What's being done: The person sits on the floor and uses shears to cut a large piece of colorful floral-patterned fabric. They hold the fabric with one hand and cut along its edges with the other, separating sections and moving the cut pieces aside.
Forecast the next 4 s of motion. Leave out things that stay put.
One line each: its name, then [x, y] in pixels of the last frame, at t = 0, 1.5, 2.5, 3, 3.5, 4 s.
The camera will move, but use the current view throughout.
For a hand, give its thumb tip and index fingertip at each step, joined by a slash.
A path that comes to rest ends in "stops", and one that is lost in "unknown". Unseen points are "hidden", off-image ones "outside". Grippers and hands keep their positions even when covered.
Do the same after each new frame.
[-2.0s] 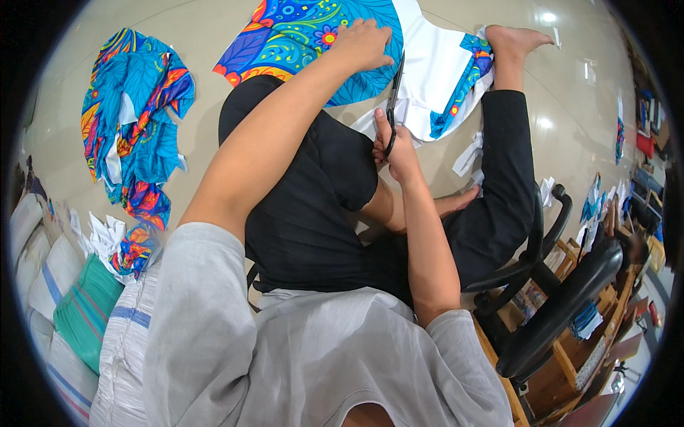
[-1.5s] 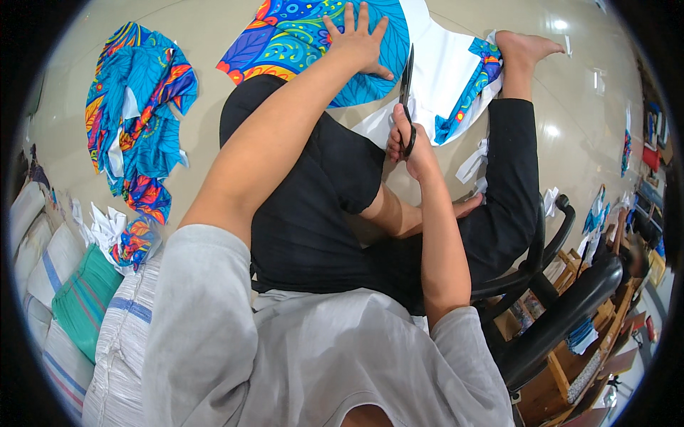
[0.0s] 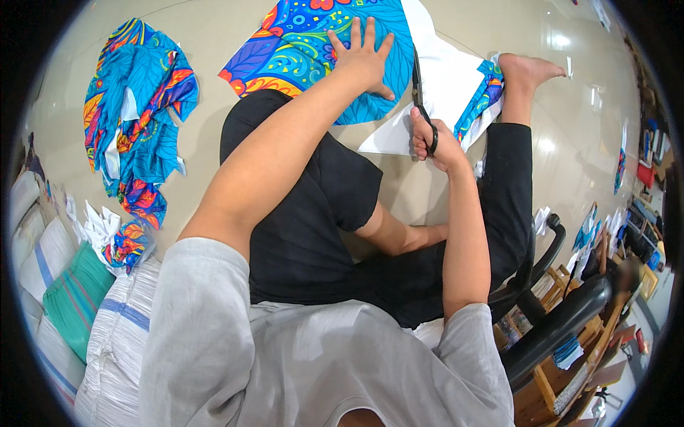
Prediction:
black fabric shears: [418, 102] [425, 68] [436, 176] [416, 193] [417, 164] [394, 134]
blue floral fabric panel: hidden [315, 48] [330, 44] [331, 52] stops
white fabric with floral print section: [451, 94] [451, 94] [447, 123] [441, 153] stops
right hand: [414, 107]/[421, 138] [421, 72]/[437, 102] [449, 176]/[430, 203] [407, 199]/[402, 226] [411, 168]/[407, 199] [390, 138]/[390, 173]

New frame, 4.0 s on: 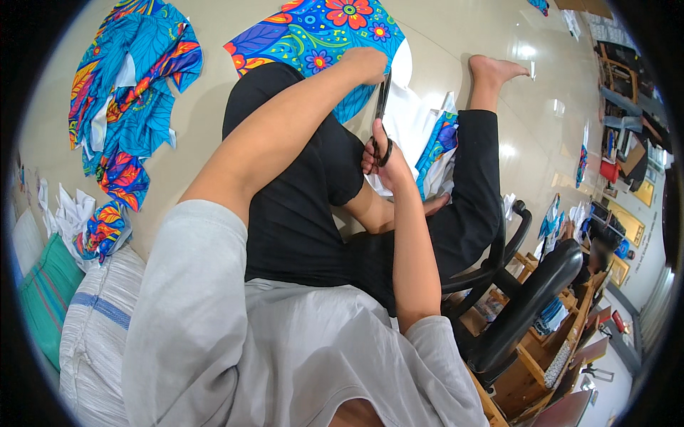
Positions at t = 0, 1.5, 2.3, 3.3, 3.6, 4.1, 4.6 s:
black fabric shears: [381, 116] [381, 104] [383, 94] [384, 85] [386, 77] [383, 81] [386, 70]
right hand: [378, 119]/[375, 152] [372, 105]/[369, 134] [378, 93]/[371, 123] [375, 82]/[372, 112] [383, 70]/[376, 102] [377, 71]/[373, 99] [382, 64]/[375, 93]

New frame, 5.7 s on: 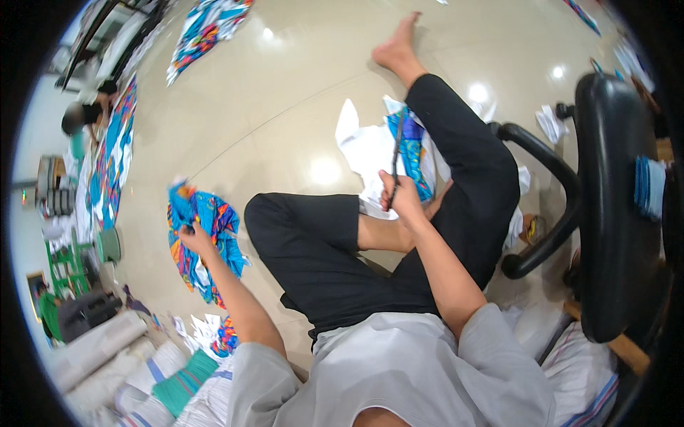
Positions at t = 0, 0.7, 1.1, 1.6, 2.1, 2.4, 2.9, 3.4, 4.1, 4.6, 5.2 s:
black fabric shears: [395, 160] [400, 145] [394, 151] [394, 154] [397, 153] [394, 152] [390, 159] [387, 161] [384, 166] [395, 177] [387, 208]
white fabric with floral print section: [383, 155] [341, 122] [308, 93] [303, 133] [331, 117] [305, 103] [326, 135] [327, 132] [315, 127] stops
left hand: [196, 217]/[190, 223] [285, 117]/[279, 98] [341, 138]/[318, 116] [331, 160]/[308, 133] [351, 94]/[322, 81] [330, 104]/[302, 94] [313, 148]/[292, 136] [359, 108]/[345, 82] [310, 134]/[283, 111] [317, 172]/[293, 139] [357, 172]/[356, 169]
right hand: [380, 171]/[385, 191] [382, 162]/[384, 186] [378, 168]/[385, 192] [379, 169]/[385, 191] [383, 168]/[389, 189] [380, 170]/[386, 190] [377, 174]/[385, 191] [377, 178]/[385, 195] [377, 177]/[385, 193] [386, 185]/[394, 200] [387, 203]/[400, 233]

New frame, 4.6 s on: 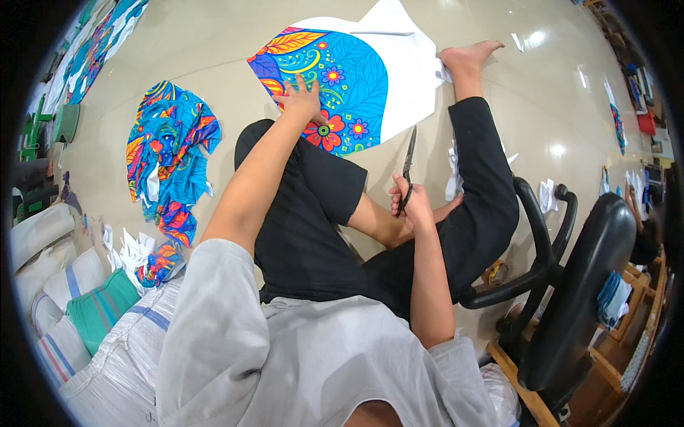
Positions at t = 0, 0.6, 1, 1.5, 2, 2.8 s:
black fabric shears: [407, 171] [390, 196] [386, 174] [387, 173] [386, 175] [383, 153]
left hand: [327, 126]/[318, 82] [367, 146]/[368, 142] [369, 142]/[369, 138] stops
right hand: [396, 173]/[394, 191] [394, 193]/[388, 225] [384, 174]/[388, 204] [382, 173]/[391, 202] [379, 178]/[389, 204] [380, 154]/[386, 185]

